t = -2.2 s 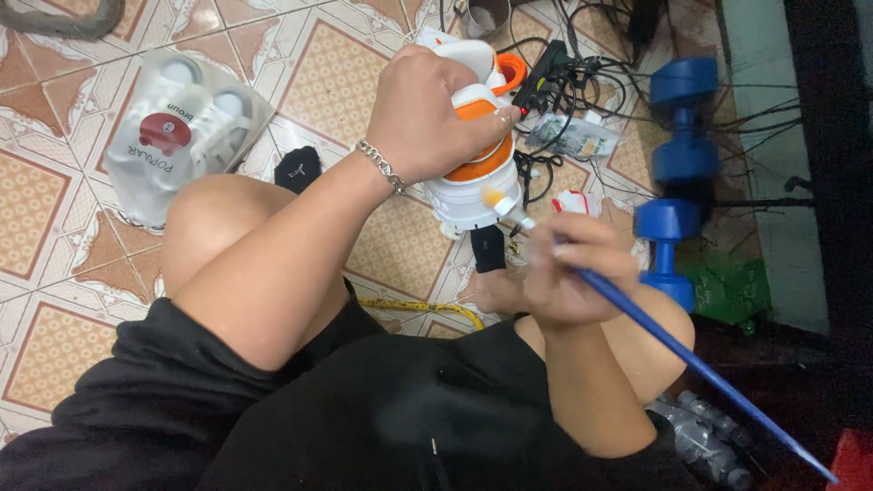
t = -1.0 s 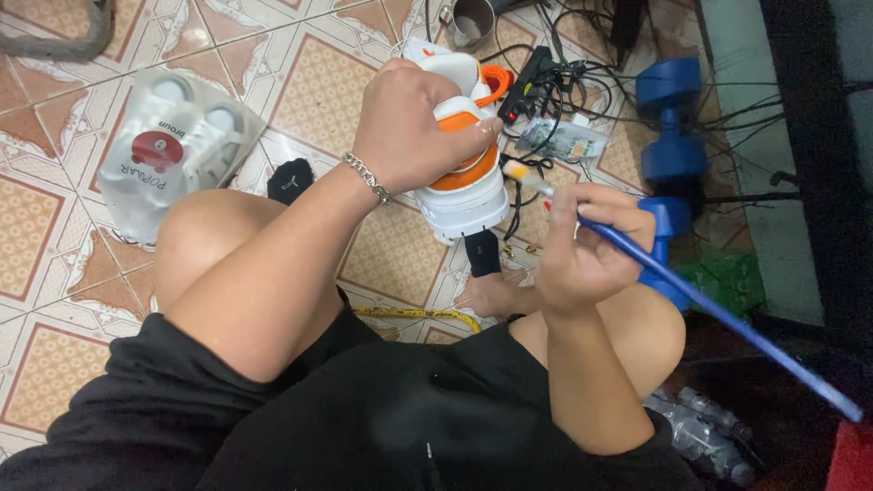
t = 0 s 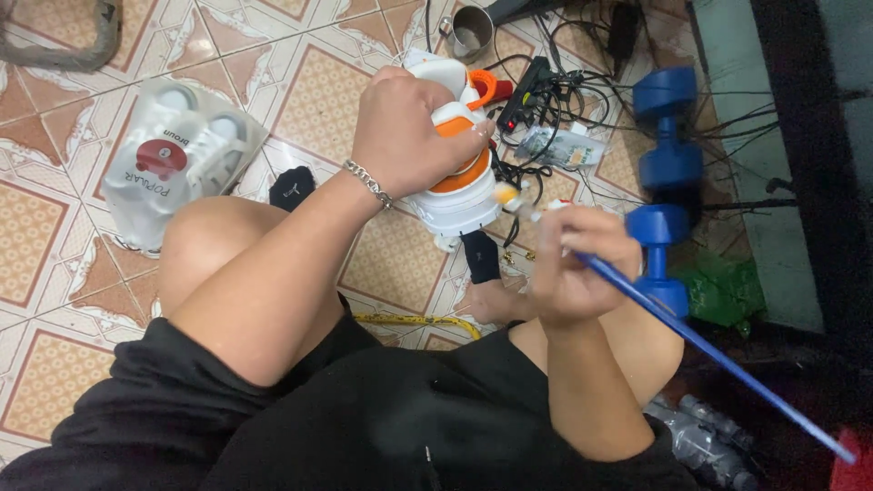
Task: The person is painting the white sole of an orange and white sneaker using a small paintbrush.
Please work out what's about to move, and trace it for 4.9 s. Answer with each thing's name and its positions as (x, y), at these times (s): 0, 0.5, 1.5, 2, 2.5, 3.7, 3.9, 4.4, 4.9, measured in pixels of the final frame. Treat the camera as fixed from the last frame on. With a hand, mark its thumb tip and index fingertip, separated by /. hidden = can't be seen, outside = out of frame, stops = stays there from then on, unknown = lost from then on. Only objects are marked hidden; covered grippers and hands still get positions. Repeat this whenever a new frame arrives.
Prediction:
orange and white sneaker: (454, 153) (450, 152) (418, 177) (425, 171) (426, 179) (420, 181) (414, 176) (478, 104) (459, 109)
blue-handled paintbrush: (668, 319) (665, 302) outside outside outside outside outside outside (659, 271)
left hand: (481, 128)/(445, 130) (475, 118)/(442, 130) (437, 148)/(413, 167) (427, 159)/(423, 168) (440, 148)/(416, 182) (436, 159)/(418, 173) (431, 153)/(415, 171) (468, 111)/(440, 126) (468, 105)/(451, 101)
right hand: (549, 219)/(578, 242) (537, 216)/(567, 230) outside outside outside outside outside outside (565, 207)/(595, 230)

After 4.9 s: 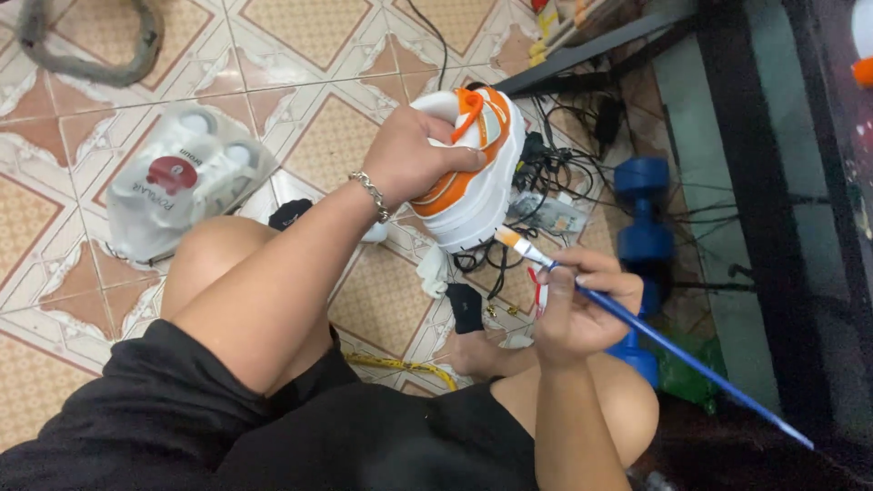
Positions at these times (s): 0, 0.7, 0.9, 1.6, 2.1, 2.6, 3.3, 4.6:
orange and white sneaker: (472, 166) (468, 169) (465, 171) (464, 178) (465, 181) (471, 183) (485, 183) (465, 185)
blue-handled paintbrush: (648, 333) (611, 356) (621, 356) (630, 352) (604, 361) (637, 335) (656, 331) (576, 363)
left hand: (481, 164)/(465, 159) (475, 165)/(461, 162) (476, 166)/(458, 167) (478, 171)/(453, 179) (480, 176)/(455, 183) (481, 181)/(457, 186) (485, 189)/(477, 181) (479, 182)/(468, 177)
right hand: (564, 265)/(590, 289) (510, 274)/(542, 288) (529, 272)/(556, 289) (523, 270)/(555, 283) (498, 275)/(524, 290) (538, 252)/(567, 266) (548, 241)/(568, 273) (498, 265)/(507, 295)

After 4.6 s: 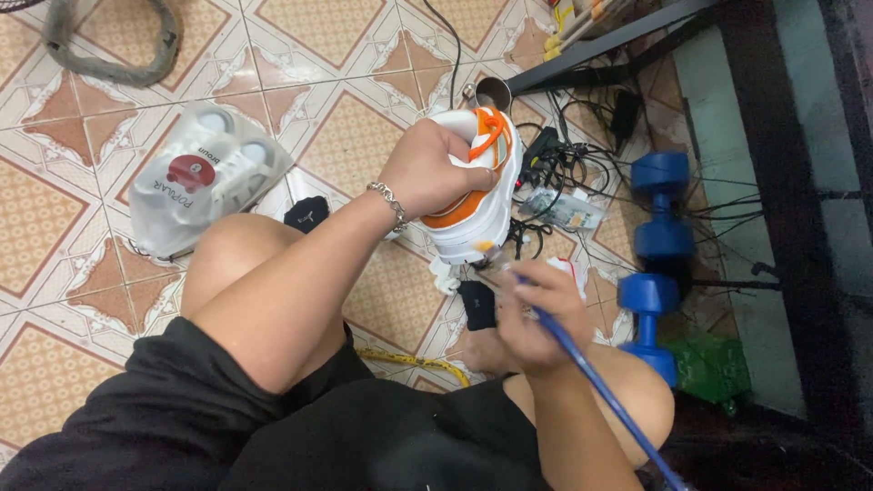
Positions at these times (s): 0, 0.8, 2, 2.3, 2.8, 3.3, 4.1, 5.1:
orange and white sneaker: (472, 185) (485, 187) (441, 209) (443, 211) (433, 207) (432, 207) (431, 209) (507, 152)
blue-handled paintbrush: (584, 366) (640, 359) outside outside outside outside outside (714, 303)
left hand: (486, 183)/(475, 177) (490, 193)/(475, 188) (460, 184)/(443, 188) (458, 184)/(435, 197) (448, 185)/(427, 191) (445, 184)/(426, 188) (441, 186)/(425, 191) (490, 166)/(473, 159)
right hand: (505, 267)/(514, 297) (534, 264)/(552, 295) outside outside outside outside outside (656, 242)/(672, 267)

